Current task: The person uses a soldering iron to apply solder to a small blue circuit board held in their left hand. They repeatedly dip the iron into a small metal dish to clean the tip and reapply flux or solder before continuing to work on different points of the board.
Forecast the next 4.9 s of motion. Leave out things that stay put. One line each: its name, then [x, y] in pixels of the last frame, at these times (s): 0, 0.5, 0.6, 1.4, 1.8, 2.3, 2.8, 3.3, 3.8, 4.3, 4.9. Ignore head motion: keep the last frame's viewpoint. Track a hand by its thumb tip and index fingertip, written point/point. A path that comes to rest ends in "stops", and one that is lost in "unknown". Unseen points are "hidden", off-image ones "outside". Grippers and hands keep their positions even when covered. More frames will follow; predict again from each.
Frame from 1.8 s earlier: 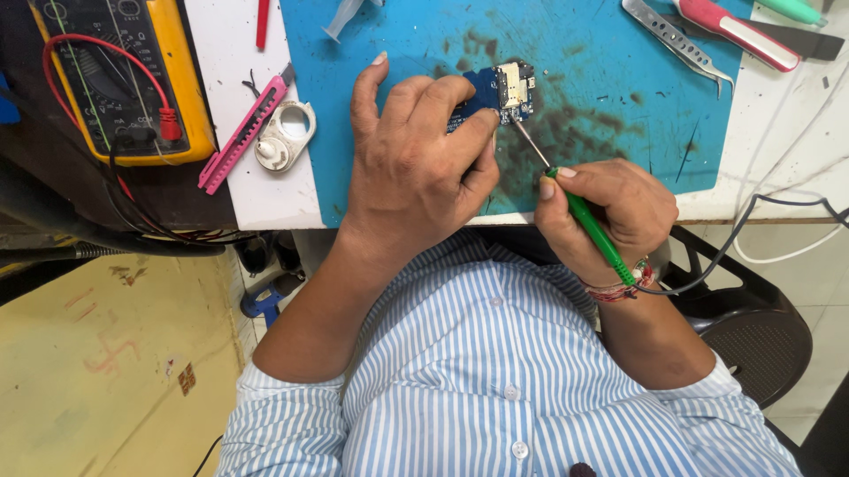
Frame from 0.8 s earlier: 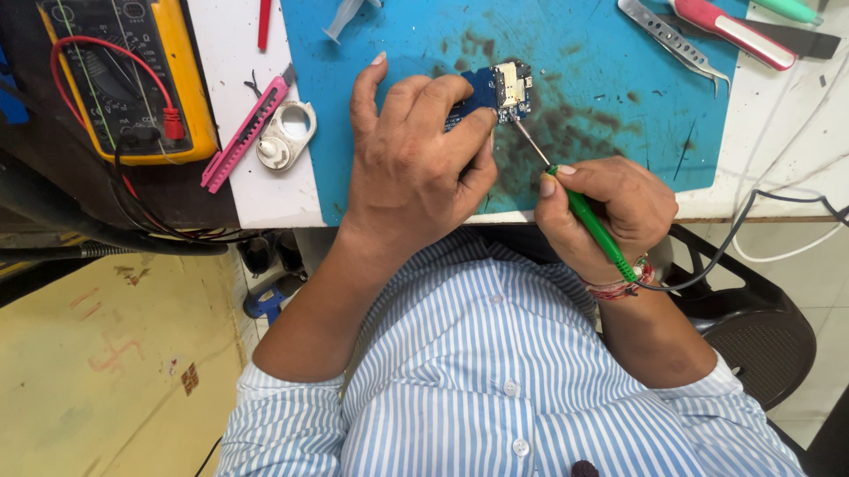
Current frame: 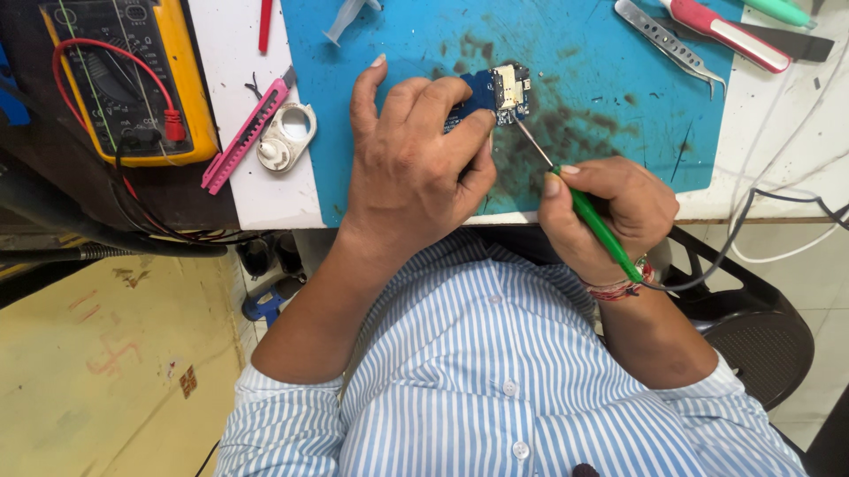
green soldering iron: [584, 207] [583, 206] [583, 206] [590, 210] [588, 206] [676, 136] [642, 174] [622, 185] [616, 195] [582, 163] [580, 181]
small blue circuit board: [479, 95] [479, 95] [479, 95] [478, 95] [479, 94] [482, 96] [479, 104] [478, 117] [487, 122] [506, 119] [504, 115]
left hand: [488, 139]/[484, 119] [488, 140]/[484, 118] [486, 141]/[483, 119] [487, 140]/[484, 118] [486, 142]/[483, 119] [489, 148]/[486, 123] [482, 146]/[469, 73] [496, 165]/[483, 96] [476, 120]/[491, 45] [483, 112]/[491, 45] [488, 120]/[488, 81]
right hand: [555, 176]/[572, 173] [554, 177]/[571, 174] [554, 176]/[572, 173] [564, 174]/[585, 176] [563, 178]/[582, 175] [745, 150]/[692, 141] [643, 156]/[650, 128] [608, 160]/[622, 138] [595, 161]/[613, 151] [558, 144]/[576, 127] [544, 158]/[569, 146]

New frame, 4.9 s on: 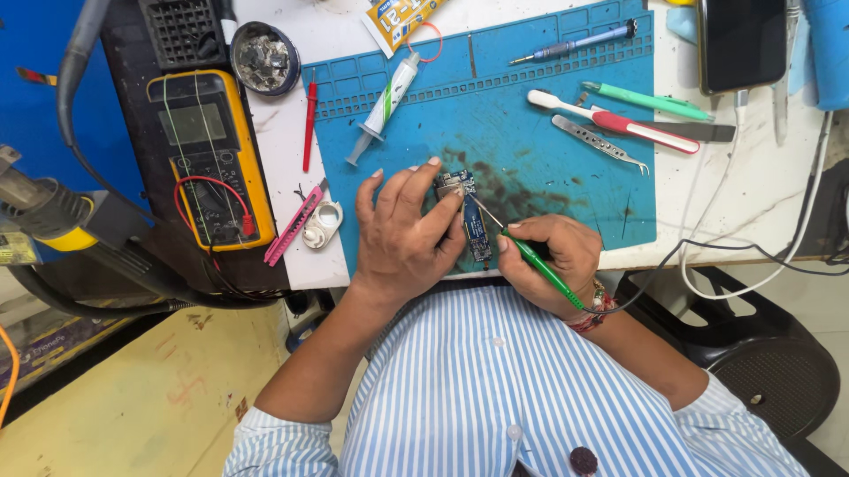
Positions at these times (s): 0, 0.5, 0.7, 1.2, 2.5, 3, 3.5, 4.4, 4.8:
green soldering iron: [528, 253] [527, 252] [524, 253] [528, 252] [555, 200] [543, 205] [578, 173] [525, 256] [522, 255]
right hand: [502, 238]/[516, 230] [497, 236]/[512, 228] [496, 238]/[510, 230] [505, 234]/[514, 228] [610, 192]/[546, 173] [579, 198]/[531, 180] [618, 173]/[574, 145] [499, 240]/[510, 233] [496, 242]/[508, 236]

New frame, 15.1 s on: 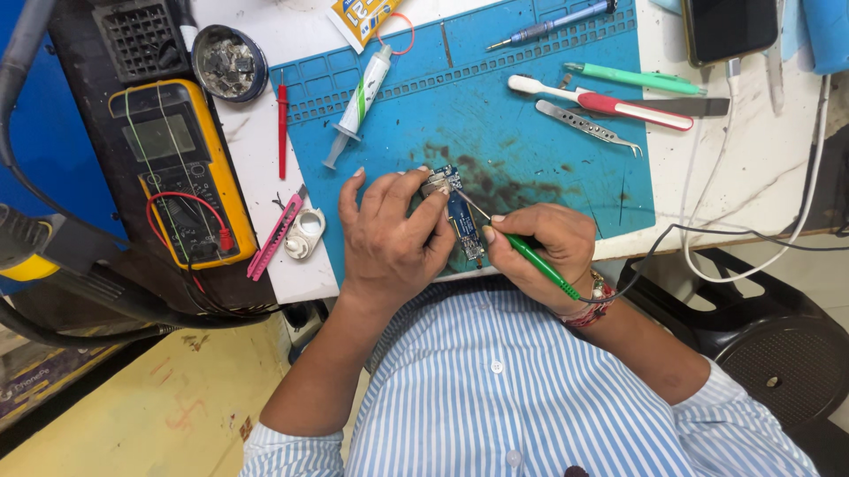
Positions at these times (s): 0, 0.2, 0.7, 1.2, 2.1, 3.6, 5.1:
green soldering iron: [519, 244] [518, 243] [520, 243] [519, 245] [520, 246] [561, 244] [523, 258]
small blue circuit board: [458, 209] [457, 210] [457, 210] [457, 209] [457, 210] [439, 203] [415, 179]
left hand: [445, 214]/[442, 190] [444, 213]/[441, 189] [444, 212]/[441, 190] [444, 213]/[441, 191] [443, 213]/[440, 189] [422, 250]/[409, 223] [444, 231]/[447, 203]
right hand: [489, 232]/[500, 223] [489, 230]/[498, 222] [489, 230]/[500, 222] [488, 232]/[499, 223] [492, 232]/[500, 223] [540, 229]/[549, 220] [493, 243]/[507, 236]

